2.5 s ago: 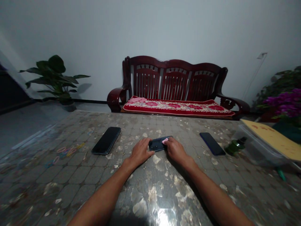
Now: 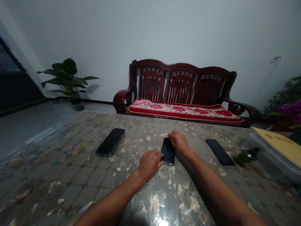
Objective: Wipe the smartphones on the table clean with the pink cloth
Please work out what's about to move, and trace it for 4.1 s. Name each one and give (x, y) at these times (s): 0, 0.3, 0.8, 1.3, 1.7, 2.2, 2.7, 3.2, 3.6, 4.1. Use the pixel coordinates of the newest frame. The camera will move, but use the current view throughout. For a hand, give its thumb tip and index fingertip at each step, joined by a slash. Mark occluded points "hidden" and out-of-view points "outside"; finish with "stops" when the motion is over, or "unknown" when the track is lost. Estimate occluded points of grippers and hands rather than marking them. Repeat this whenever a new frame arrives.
small pink cloth: (167, 136) (165, 140) (171, 138) (173, 140) (171, 148) (167, 148) (168, 145) (167, 138) (168, 142) (161, 143)
right hand: (170, 138)/(166, 138) (168, 142)/(165, 143) (174, 139)/(170, 139) (177, 142)/(172, 141) (175, 150)/(169, 151) (172, 150)/(164, 151) (171, 148)/(166, 149) (171, 140)/(166, 140) (172, 143)/(167, 143) (166, 144)/(160, 144)

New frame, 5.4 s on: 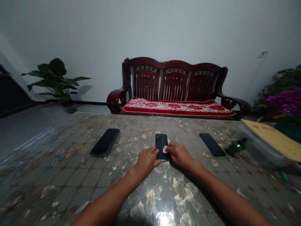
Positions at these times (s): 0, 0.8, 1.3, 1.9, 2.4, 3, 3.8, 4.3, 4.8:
small pink cloth: (166, 149) (170, 154) (170, 158) (169, 155) (169, 157) (170, 158) (175, 147) (176, 147) (176, 145)
left hand: (159, 161)/(159, 154) (159, 161)/(159, 153) (159, 161)/(159, 153) (159, 161)/(159, 153) (159, 161)/(159, 153) (159, 160)/(159, 153) (147, 144)/(164, 139) (151, 144)/(164, 138) (149, 156)/(152, 143)
right hand: (172, 153)/(165, 154) (175, 156)/(170, 158) (174, 161)/(171, 162) (174, 157)/(170, 159) (175, 159)/(171, 162) (175, 160)/(171, 163) (181, 151)/(174, 149) (181, 150)/(174, 149) (181, 148)/(175, 147)

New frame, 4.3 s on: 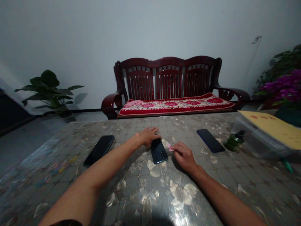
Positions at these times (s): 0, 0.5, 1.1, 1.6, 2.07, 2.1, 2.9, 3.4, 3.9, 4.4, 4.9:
dark blue-gray smartphone: (158, 150) (156, 153) (156, 156) stops
left hand: (147, 147)/(160, 139) (145, 160)/(148, 146) (146, 171)/(148, 147) (145, 165)/(148, 149) (146, 165)/(148, 149) (146, 165)/(148, 149) (147, 166)/(148, 149) (147, 166)/(148, 149) (146, 166)/(148, 149) (147, 166)/(148, 150) (147, 167)/(150, 152)
right hand: (176, 151)/(169, 150) (177, 149)/(170, 148) (177, 149)/(171, 148) (176, 154)/(171, 154) (176, 157)/(172, 158) (176, 158)/(171, 158) (171, 156)/(167, 156) (174, 156)/(169, 156) (173, 152)/(167, 152) (174, 153)/(168, 154) (171, 152)/(166, 153)

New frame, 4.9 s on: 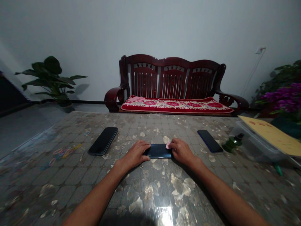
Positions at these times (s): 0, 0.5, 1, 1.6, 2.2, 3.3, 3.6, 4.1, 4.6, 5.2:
dark blue-gray smartphone: (159, 151) (159, 146) (159, 143) stops
small pink cloth: (168, 146) (167, 139) (169, 135) (168, 137) (170, 140) (172, 140) (167, 141) (169, 142) (170, 144) (171, 142)
left hand: (148, 160)/(152, 147) (150, 154)/(152, 142) (151, 149)/(152, 139) stops
right hand: (173, 148)/(167, 149) (171, 142)/(166, 142) (174, 138)/(169, 139) (173, 140)/(168, 141) (174, 141)/(169, 142) (176, 142)/(172, 143) (171, 144)/(165, 144) (173, 146)/(168, 146) (174, 146)/(169, 147) (175, 144)/(171, 145)

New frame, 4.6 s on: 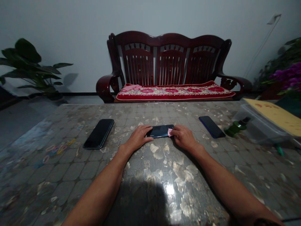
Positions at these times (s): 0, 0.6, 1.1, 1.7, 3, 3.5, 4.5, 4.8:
small pink cloth: (170, 132) (172, 130) (172, 131) (173, 128) (166, 133) (162, 135) (171, 129) (164, 130)
right hand: (174, 135)/(170, 135) (176, 132)/(172, 133) (176, 133)/(171, 134) (177, 131)/(172, 132) (172, 135)/(167, 136) (167, 137)/(163, 138) (175, 130)/(171, 132) (170, 133)/(164, 133)

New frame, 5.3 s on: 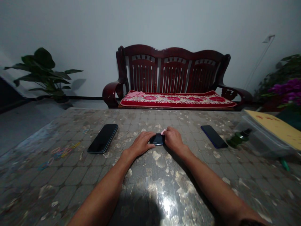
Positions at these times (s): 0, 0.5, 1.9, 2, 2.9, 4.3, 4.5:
small pink cloth: (163, 132) (162, 135) (165, 132) (167, 130) (169, 134) (168, 137) (167, 140)
left hand: (155, 147)/(157, 135) (154, 146)/(156, 133) (162, 155)/(161, 146) (162, 155)/(162, 146) (164, 154)/(165, 148) stops
right hand: (165, 135)/(162, 135) (167, 137)/(162, 137) (171, 134)/(165, 134) (172, 133)/(166, 133) (174, 137)/(168, 138) (174, 141)/(168, 142) (174, 141)/(167, 142)

